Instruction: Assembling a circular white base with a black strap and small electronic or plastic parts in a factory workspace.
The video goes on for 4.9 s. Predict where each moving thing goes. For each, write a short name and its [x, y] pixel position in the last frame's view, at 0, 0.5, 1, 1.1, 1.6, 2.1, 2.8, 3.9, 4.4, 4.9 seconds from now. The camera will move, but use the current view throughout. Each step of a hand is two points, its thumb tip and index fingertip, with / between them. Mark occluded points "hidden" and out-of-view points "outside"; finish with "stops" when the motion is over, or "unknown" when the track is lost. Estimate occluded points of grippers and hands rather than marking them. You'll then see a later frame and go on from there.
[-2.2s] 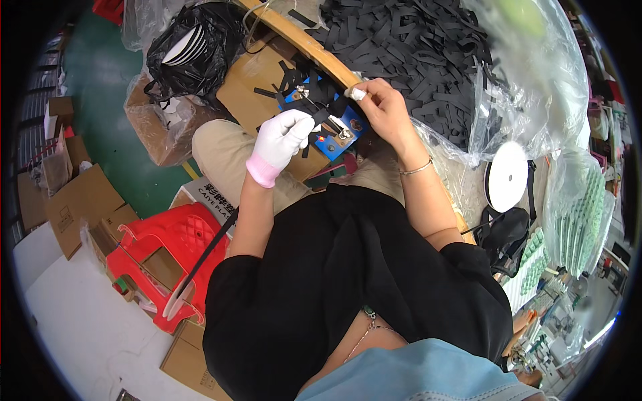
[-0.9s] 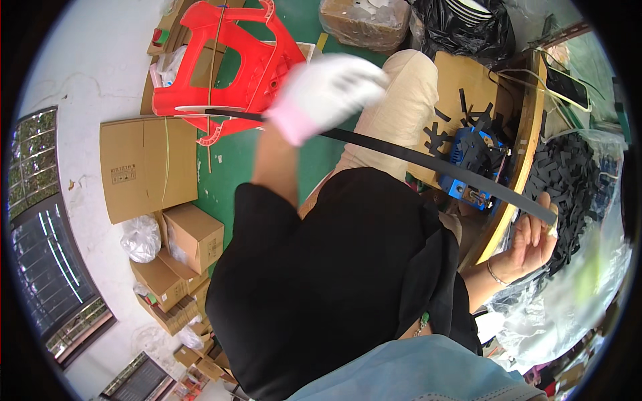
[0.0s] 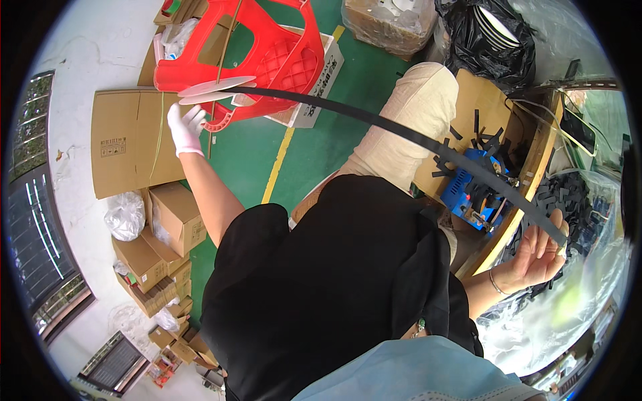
empty white spool: [217, 90] [217, 90] [207, 73] [212, 61] [209, 62] [164, 139] [165, 181] [348, 206] [378, 232] [390, 236]
long black strap: [401, 130] [337, 150] hidden hidden hidden hidden hidden hidden [366, 259] [351, 252]
thin metal rod: [225, 52] [217, 65] [210, 77] [207, 72] [207, 69] [216, 51] stops
left hand: [175, 106]/[184, 104] [210, 131]/[220, 131] [193, 131]/[209, 124] [185, 134]/[203, 122] [170, 141]/[185, 118] [150, 156]/[152, 142] [151, 185]/[154, 161] [332, 90]/[341, 67] [340, 259]/[382, 222] [367, 226]/[381, 221]
right hand: [560, 256]/[562, 233] [508, 306]/[481, 279] [247, 102]/[261, 57] [233, 91]/[257, 51] [225, 76]/[232, 72] [185, 136]/[176, 132] [189, 174]/[190, 165] [355, 253]/[361, 256] [370, 264]/[364, 271] [346, 262]/[344, 264]

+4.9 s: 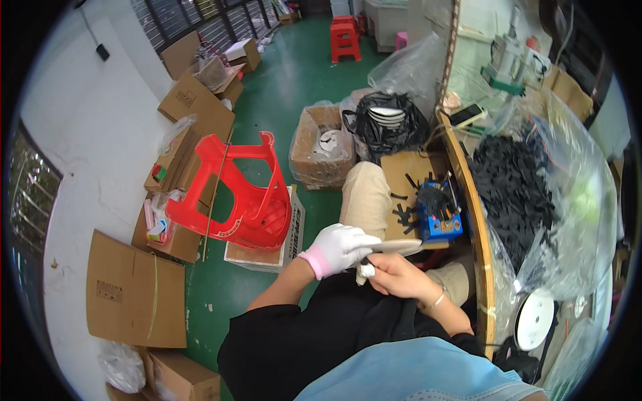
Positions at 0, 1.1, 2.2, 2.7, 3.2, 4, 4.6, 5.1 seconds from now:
empty white spool: [386, 247] [359, 245] [339, 198] [310, 168] [282, 204] [353, 148] [344, 219] [344, 219]
long black strap: [363, 262] [379, 261] [393, 263] [403, 258] [404, 281] [384, 255] [372, 273] hidden
left hand: [367, 252]/[375, 243] [324, 238]/[328, 236] [376, 207]/[378, 207] [299, 180]/[306, 189] [274, 189]/[287, 181] [299, 132]/[304, 139] [322, 206]/[321, 212] [331, 232]/[333, 245]
right hand: [363, 269]/[365, 283] [387, 270]/[384, 281] [412, 251]/[411, 267] [420, 283]/[417, 291] [474, 295]/[469, 294] [418, 283]/[417, 284] [410, 278]/[412, 282] [413, 295]/[412, 303]

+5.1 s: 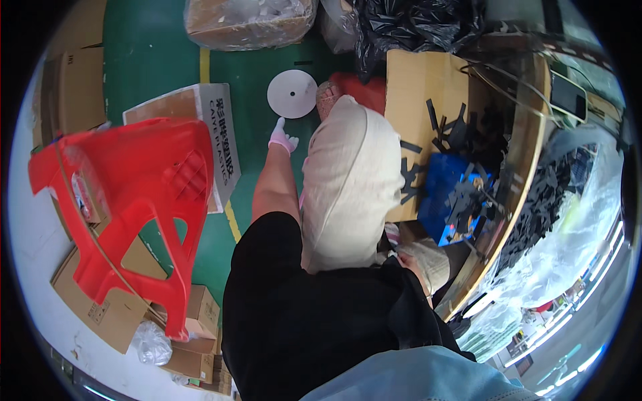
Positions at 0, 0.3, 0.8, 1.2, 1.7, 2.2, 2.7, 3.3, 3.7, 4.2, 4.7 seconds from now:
empty white spool: [292, 94] [292, 94] [293, 92] [281, 100] [261, 15] outside stops
long black strap: hidden hidden hidden hidden [386, 229] [402, 239] [448, 258] [395, 231] [400, 272] [419, 260] [419, 260]
white spool full of black strap: [480, 304] [480, 304] [480, 304] [480, 304] [480, 304] [480, 304] [480, 304] [480, 304] [480, 304] [482, 304] [482, 291]
left hand: [276, 119]/[280, 129] [286, 110]/[292, 113] [291, 108]/[300, 111] [277, 114]/[274, 112] [236, 56]/[229, 48] [431, 315]/[459, 282] [422, 296]/[423, 288] [231, 170]/[240, 174] [346, 241]/[350, 215] [416, 305]/[427, 289] [489, 297]/[483, 286]
right hand: [393, 257]/[390, 261] [398, 265]/[393, 267] [402, 266]/[398, 266] [401, 258]/[397, 255] [396, 254]/[395, 246] [424, 308]/[418, 303] [477, 335]/[472, 334] [473, 348]/[466, 346] [453, 334]/[449, 326] [463, 303]/[479, 303] [485, 297]/[485, 302]

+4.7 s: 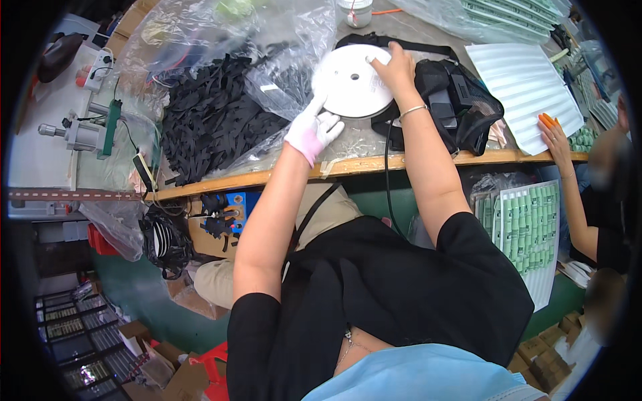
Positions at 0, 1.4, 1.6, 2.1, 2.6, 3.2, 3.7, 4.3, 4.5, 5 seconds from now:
white spool full of black strap: [354, 80] [242, 232] [253, 232] [264, 230] [246, 258] [271, 272] [285, 258] [280, 269] [284, 269] [291, 278]
left hand: [321, 94]/[331, 99] [224, 249]/[205, 230] [228, 245]/[240, 227] [222, 276]/[248, 240] [245, 278]/[223, 273] [276, 280]/[264, 266] [283, 274]/[280, 262] [278, 284]/[281, 276] [281, 287]/[285, 282] [297, 311]/[300, 304]
right hand: [370, 61]/[390, 46] [265, 207]/[239, 173] [259, 164]/[229, 168] [272, 199]/[266, 180] [265, 185]/[253, 191] [280, 247]/[272, 246] [298, 233]/[285, 241] [306, 250]/[295, 257] [308, 241]/[300, 244] [319, 262]/[305, 271]

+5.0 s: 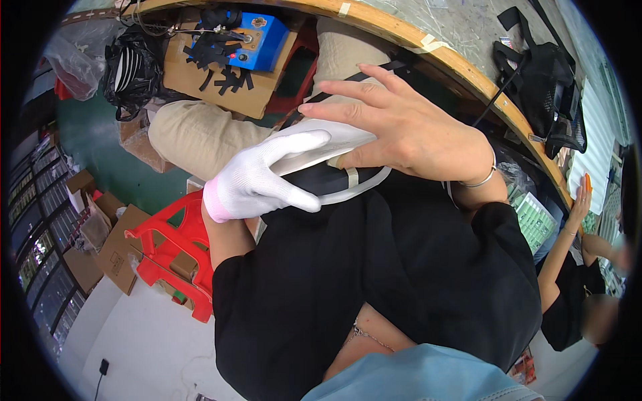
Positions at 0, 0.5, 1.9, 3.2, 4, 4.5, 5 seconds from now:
white spool full of black strap: [331, 165] [325, 158] [328, 155] [327, 151] [333, 133] [338, 128] [332, 125]
small strip of beige tape: [352, 176] [352, 176] [357, 160] [355, 151] [366, 161] [364, 115] [366, 116]
left hand: [297, 209]/[313, 204] [303, 205]/[320, 202] [303, 197]/[324, 193] [297, 187]/[320, 187] [295, 160]/[311, 151] [300, 158]/[318, 147] [296, 147]/[314, 137]
right hand: [372, 155]/[346, 159] [365, 146]/[350, 147] [363, 133]/[353, 139] [367, 129]/[358, 127] [383, 164]/[384, 159] [394, 97]/[385, 96] [397, 96]/[385, 103]

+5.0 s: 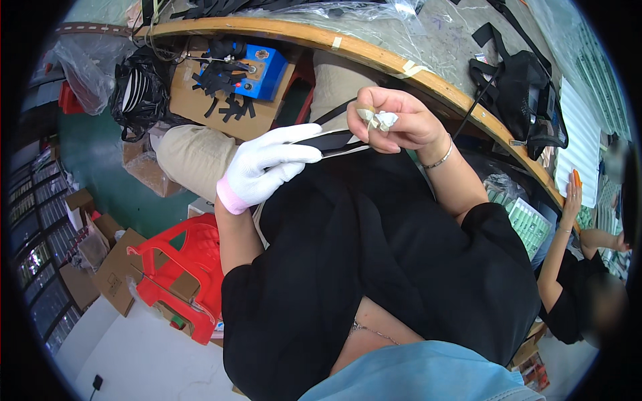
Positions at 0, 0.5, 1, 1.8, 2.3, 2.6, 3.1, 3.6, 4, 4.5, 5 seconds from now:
white spool full of black strap: [329, 144] [328, 145] [328, 134] [324, 132] [322, 134] [319, 136] [321, 132] [316, 134] [304, 122] [250, 127] [262, 182]
small strip of beige tape: [358, 134] [415, 112] [413, 91] [411, 92] [406, 79] [409, 82] [411, 81] [411, 81] [411, 81] [411, 81] hidden
left hand: [298, 166]/[314, 155] [286, 170]/[297, 161] [287, 159]/[297, 148] [285, 160]/[294, 145] [283, 159]/[292, 145] [289, 161]/[298, 146] [294, 155]/[304, 141] [302, 148]/[297, 102] [284, 147]/[260, 104] [234, 156]/[218, 126] [229, 271]/[205, 254]
right hand: [383, 115]/[373, 122] [453, 89]/[432, 92] [440, 79]/[427, 74] [427, 73]/[423, 59] [421, 75]/[425, 54] [419, 76]/[434, 48] [433, 64]/[438, 57] [337, 139]/[328, 91] [327, 119]/[327, 98] [282, 122]/[278, 94] [295, 172]/[280, 148]

